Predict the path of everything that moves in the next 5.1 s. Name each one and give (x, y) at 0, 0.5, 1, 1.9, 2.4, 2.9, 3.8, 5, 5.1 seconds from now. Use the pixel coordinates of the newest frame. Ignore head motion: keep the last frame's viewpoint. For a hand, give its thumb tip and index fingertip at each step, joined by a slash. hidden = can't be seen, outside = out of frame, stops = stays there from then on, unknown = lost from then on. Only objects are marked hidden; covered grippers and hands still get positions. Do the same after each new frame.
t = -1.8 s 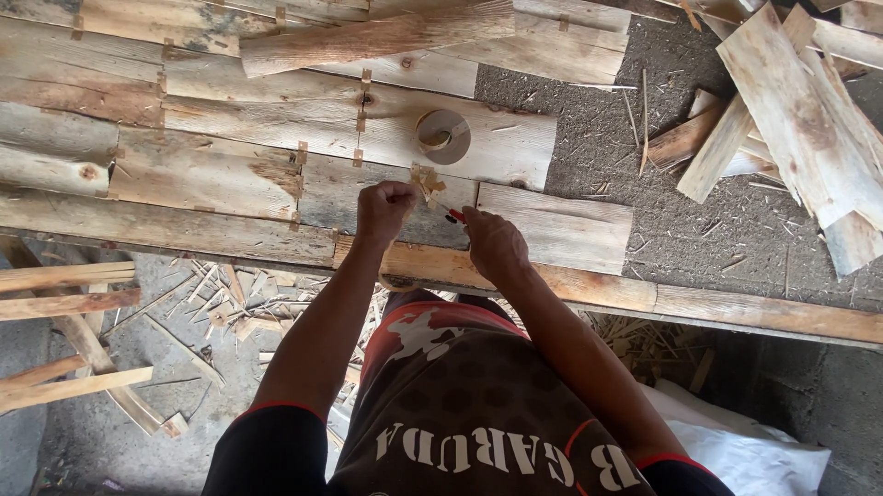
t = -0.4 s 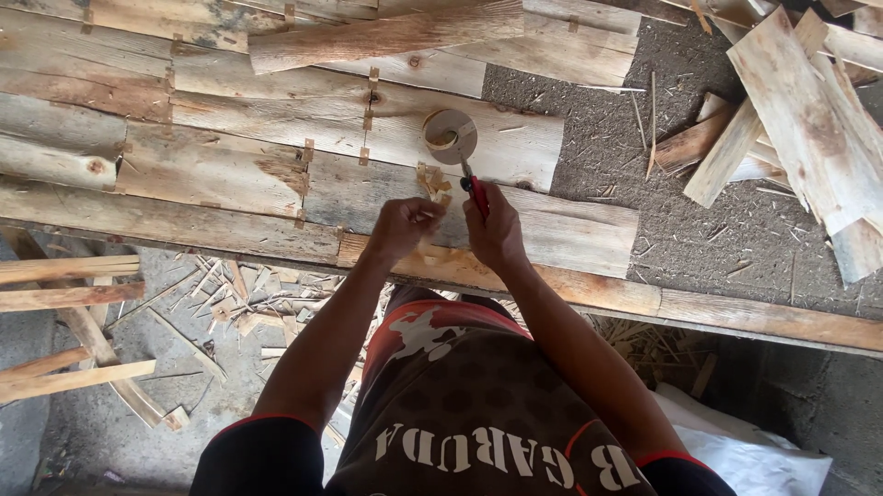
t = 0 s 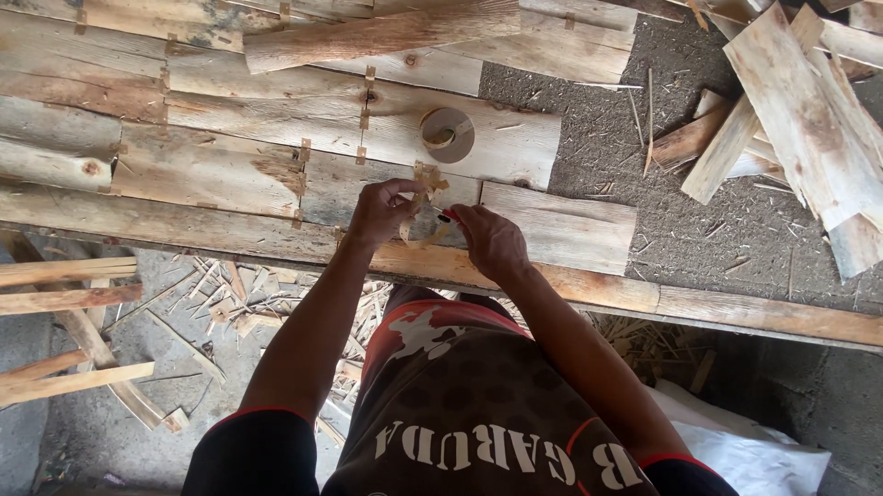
right hand: (459, 224)/(453, 207) (456, 221)/(453, 207) (460, 230)/(449, 206) (470, 229)/(471, 227) (463, 228)/(458, 208) (458, 225)/(455, 208) (471, 230)/(468, 217) (457, 223)/(454, 206) (457, 224)/(453, 205)

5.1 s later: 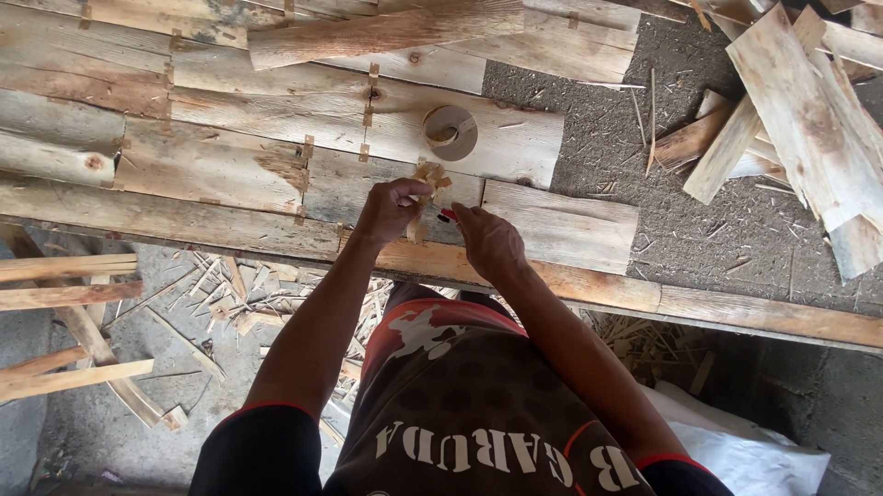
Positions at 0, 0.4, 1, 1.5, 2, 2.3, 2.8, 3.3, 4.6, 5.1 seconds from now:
right hand: (459, 224)/(455, 205) (463, 227)/(454, 204) (473, 231)/(470, 218) (466, 226)/(463, 207) (460, 222)/(456, 201) (460, 223)/(455, 201) (475, 231)/(466, 209) (473, 228)/(468, 211) (459, 222)/(455, 203) (459, 225)/(454, 204)

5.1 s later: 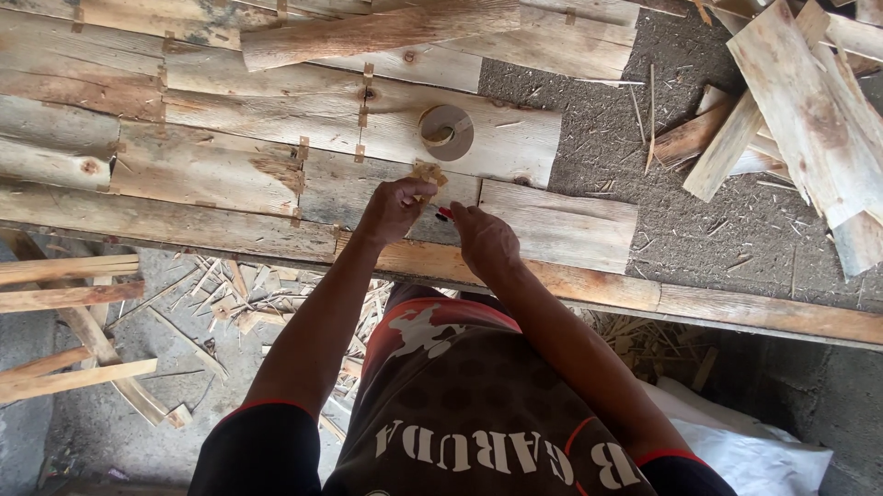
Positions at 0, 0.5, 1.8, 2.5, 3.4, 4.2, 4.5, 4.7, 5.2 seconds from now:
red utility knife: (446, 212) (456, 216) (453, 211) (448, 211) (481, 231) (662, 228) (661, 227) (664, 228) (686, 253)
strip of brown tape: (419, 201) (419, 194) (415, 196) (416, 197) (414, 182) hidden hidden hidden hidden
left hand: (425, 203)/(435, 189) (421, 189)/(419, 176) (415, 192)/(414, 187) (417, 203)/(430, 188) (413, 198)/(411, 169) (409, 207)/(408, 201) (418, 205)/(415, 205) (431, 209)/(427, 208) (488, 209)/(484, 209)
right hand: (460, 226)/(454, 204) (474, 234)/(465, 213) (462, 222)/(460, 204) (457, 222)/(453, 203) (484, 243)/(483, 232) (651, 236)/(663, 228) (646, 234)/(660, 225) (645, 227)/(671, 213) (501, 211)/(495, 207)

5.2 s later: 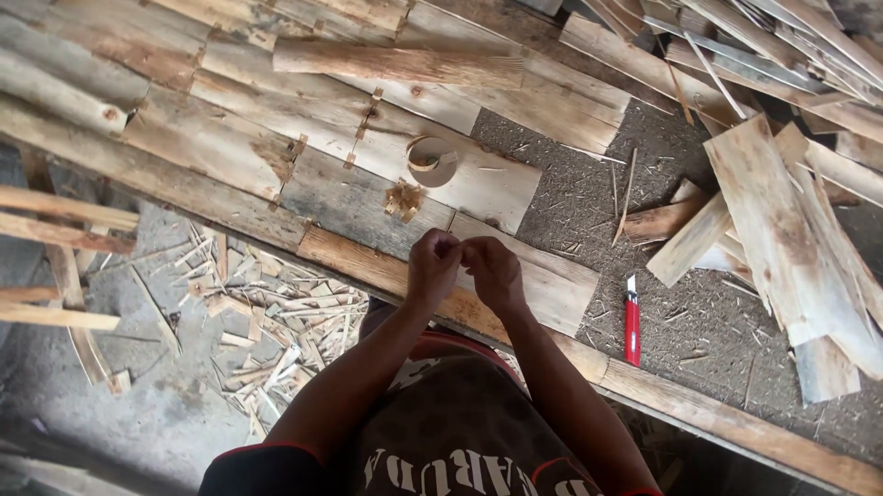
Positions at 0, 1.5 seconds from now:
left hand: (459, 245)/(457, 245) (244, 0)/outside
right hand: (468, 248)/(465, 244) (396, 190)/(398, 189)

